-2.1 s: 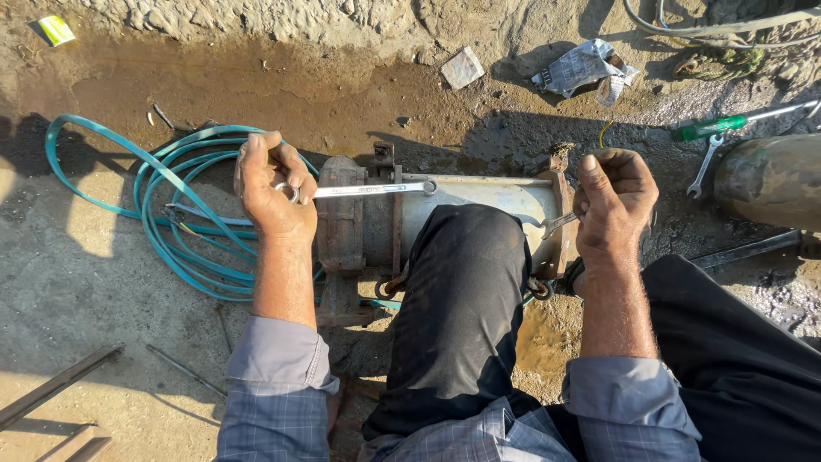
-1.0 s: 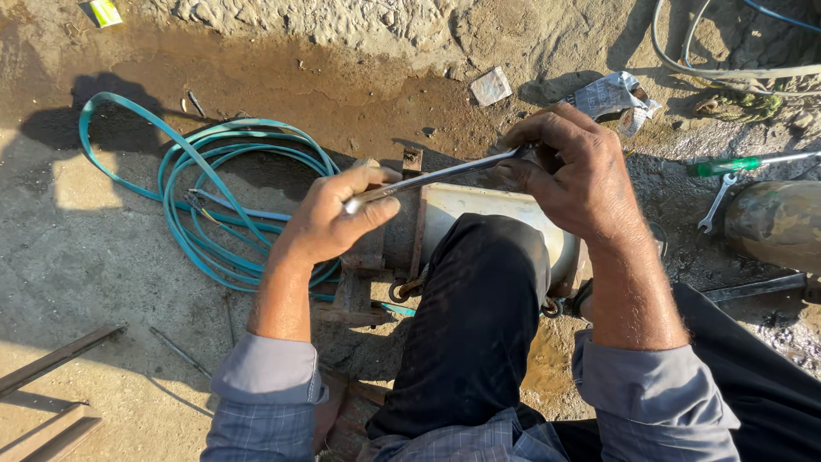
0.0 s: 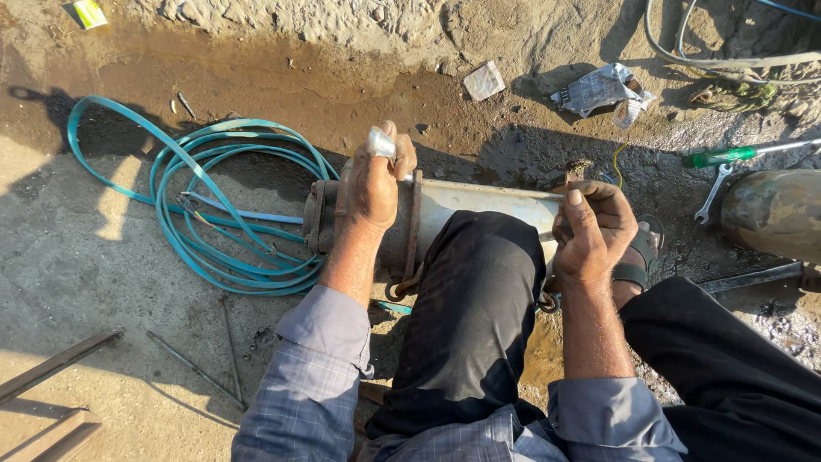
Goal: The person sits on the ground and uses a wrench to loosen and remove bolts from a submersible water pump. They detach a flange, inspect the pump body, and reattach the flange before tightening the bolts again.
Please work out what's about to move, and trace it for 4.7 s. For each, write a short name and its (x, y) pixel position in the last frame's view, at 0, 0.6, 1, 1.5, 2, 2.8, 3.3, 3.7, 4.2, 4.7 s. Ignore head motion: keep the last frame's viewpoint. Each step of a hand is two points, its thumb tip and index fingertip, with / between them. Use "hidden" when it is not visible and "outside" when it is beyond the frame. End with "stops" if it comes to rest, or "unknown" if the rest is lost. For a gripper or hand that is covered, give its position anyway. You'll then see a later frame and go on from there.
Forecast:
long silver ring spanner: (389, 157) (403, 133) (378, 131) (364, 134) (381, 130) (411, 157) (401, 149) (400, 154) (399, 159) (394, 165)
long open-ended steel wrench: (554, 235) (625, 217) (641, 183) (588, 178) (576, 188) hidden hidden hidden hidden hidden
left hand: (381, 131)/(394, 170) (378, 107)/(403, 143) (323, 129)/(377, 159) (313, 125)/(359, 162) (338, 109)/(379, 154) (382, 18)/(386, 73) (358, 44)/(372, 95) (417, 87)/(428, 128) (380, 19)/(381, 59) (374, 18)/(380, 55)
right hand: (575, 194)/(578, 191) (686, 164)/(660, 169) (709, 126)/(685, 133) (633, 104)/(603, 111) (618, 100)/(586, 113) (622, 120)/(595, 132) (630, 109)/(599, 124) (632, 110)/(602, 124) (626, 115)/(602, 127) (626, 135)/(611, 146)

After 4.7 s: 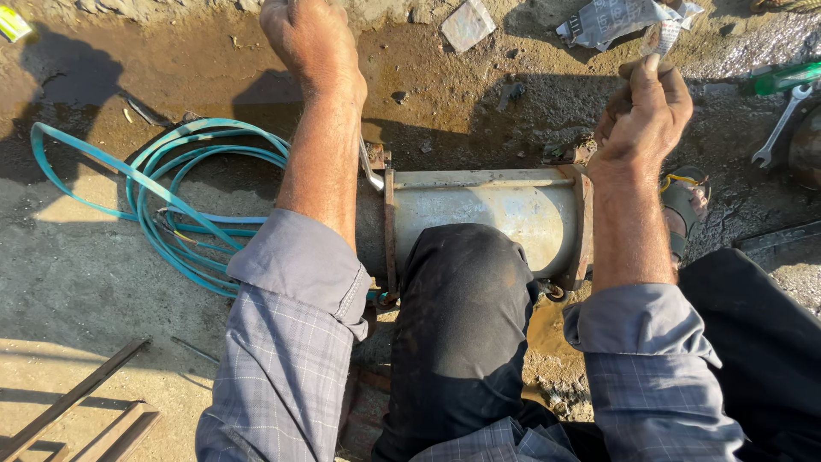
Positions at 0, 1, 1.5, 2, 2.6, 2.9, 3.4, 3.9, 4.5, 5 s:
long silver ring spanner: (363, 151) (350, 133) (314, 90) (293, 161) (293, 124) (295, 134) (293, 147) (286, 154) (295, 149) (293, 148)
left hand: outside/(317, 18) outside/(295, 36) (302, 87)/(327, 107) (322, 160)/(336, 166) (343, 143)/(344, 154) (344, 150)/(345, 152) (347, 158)/(343, 156) (344, 164)/(337, 160) (358, 168)/(352, 167) (355, 167)/(353, 166)
right hand: (652, 70)/(631, 87) (648, 139)/(628, 150) (574, 167)/(575, 162) (571, 180)/(566, 163) (563, 171)/(563, 160) (565, 174)/(564, 162) (560, 173)/(562, 162) (557, 169)/(557, 162) (557, 176)/(558, 163) (614, 118)/(607, 122)

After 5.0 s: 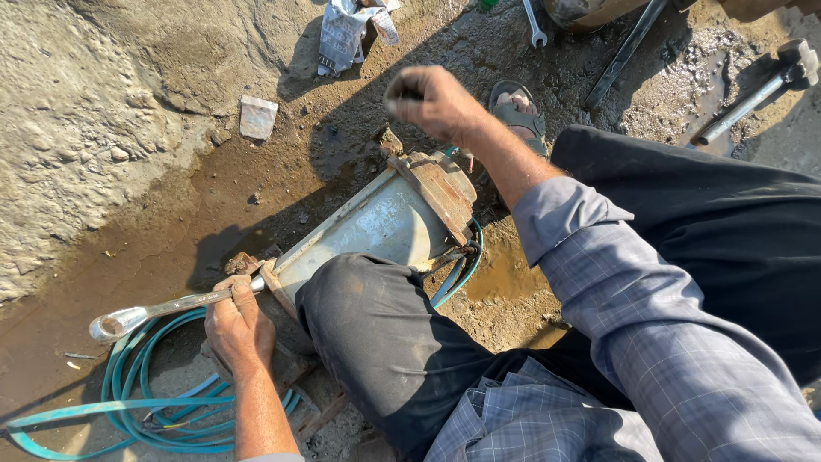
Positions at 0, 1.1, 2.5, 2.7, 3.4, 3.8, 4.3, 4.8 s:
long silver ring spanner: (180, 305) (192, 298) (197, 227) (206, 236) (189, 267) (207, 282) (189, 266) (186, 268)
long open-ended steel wrench: hidden (412, 136) (419, 121) (423, 125) (416, 140) (415, 140) (417, 135) (420, 131)
left hand: (240, 281)/(244, 280) (246, 278)/(246, 275) (250, 246)/(249, 260) (252, 247)/(248, 256) (253, 266)/(249, 271) (261, 271)/(251, 277) (253, 270)/(245, 270) (250, 272)/(247, 271)
right hand: (394, 102)/(397, 107) (403, 135)/(420, 136) (417, 148)/(412, 133) (419, 147)/(410, 133) (417, 157)/(414, 139) (413, 162)/(413, 142) (411, 155)/(410, 144) (413, 159)/(409, 150)

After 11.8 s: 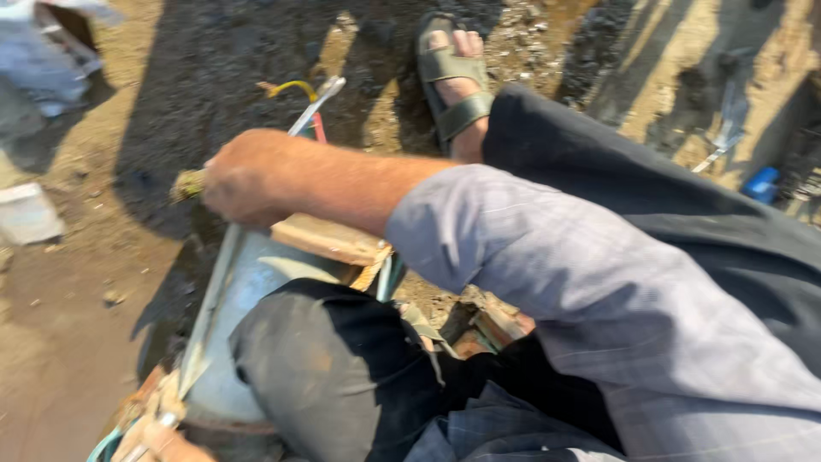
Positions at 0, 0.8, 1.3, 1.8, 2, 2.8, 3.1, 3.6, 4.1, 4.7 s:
long silver ring spanner: hidden outside outside outside outside outside (88, 455) (88, 442) (94, 432) outside
long open-ended steel wrench: (298, 126) (304, 127) (301, 128) (299, 127) (298, 148) hidden hidden hidden hidden hidden
left hand: (150, 417)/(145, 415) (144, 429)/(143, 423) (146, 428)/(154, 422) (144, 425)/(143, 421) (142, 426)/(140, 421) (148, 413)/(142, 407) (138, 413)/(134, 412) (134, 410)/(131, 409) (139, 406)/(137, 402) (152, 406)/(148, 401)
right hand: (242, 213)/(245, 213) (264, 191)/(265, 187) (252, 200)/(255, 188) (258, 195)/(252, 188) (252, 200)/(239, 190) (274, 191)/(242, 178) (264, 167)/(260, 158) (261, 158)/(261, 143) (254, 167)/(246, 154) (259, 189)/(245, 174)

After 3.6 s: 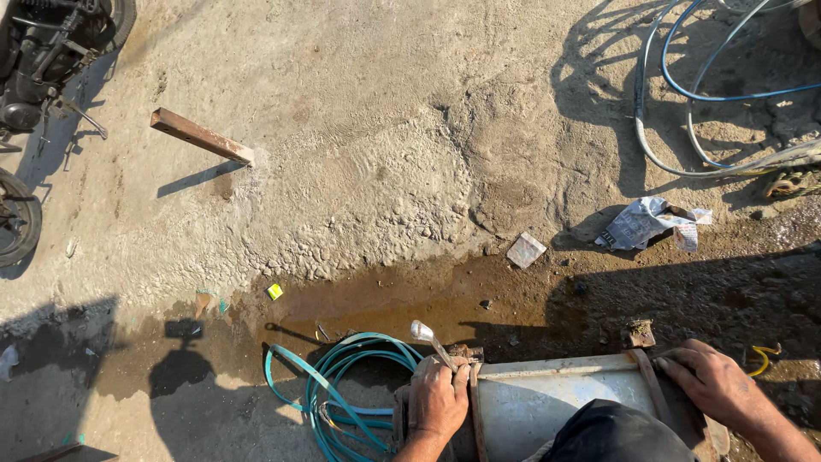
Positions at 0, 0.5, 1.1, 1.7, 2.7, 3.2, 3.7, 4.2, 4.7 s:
long silver ring spanner: (440, 350) (442, 350) (419, 355) (418, 356) (414, 361) (421, 363) (428, 365) (426, 359) (429, 357)
long open-ended steel wrench: hidden hidden hidden (737, 393) (749, 381) (741, 381) (741, 368) (745, 369) (748, 365)
right hand: (660, 364)/(664, 357) (655, 364)/(654, 352) (660, 379)/(660, 364) (654, 376)/(657, 368) (670, 386)/(668, 375) (672, 382)/(664, 373) (678, 388)/(668, 374) (686, 386)/(674, 376) (682, 378)/(677, 371)

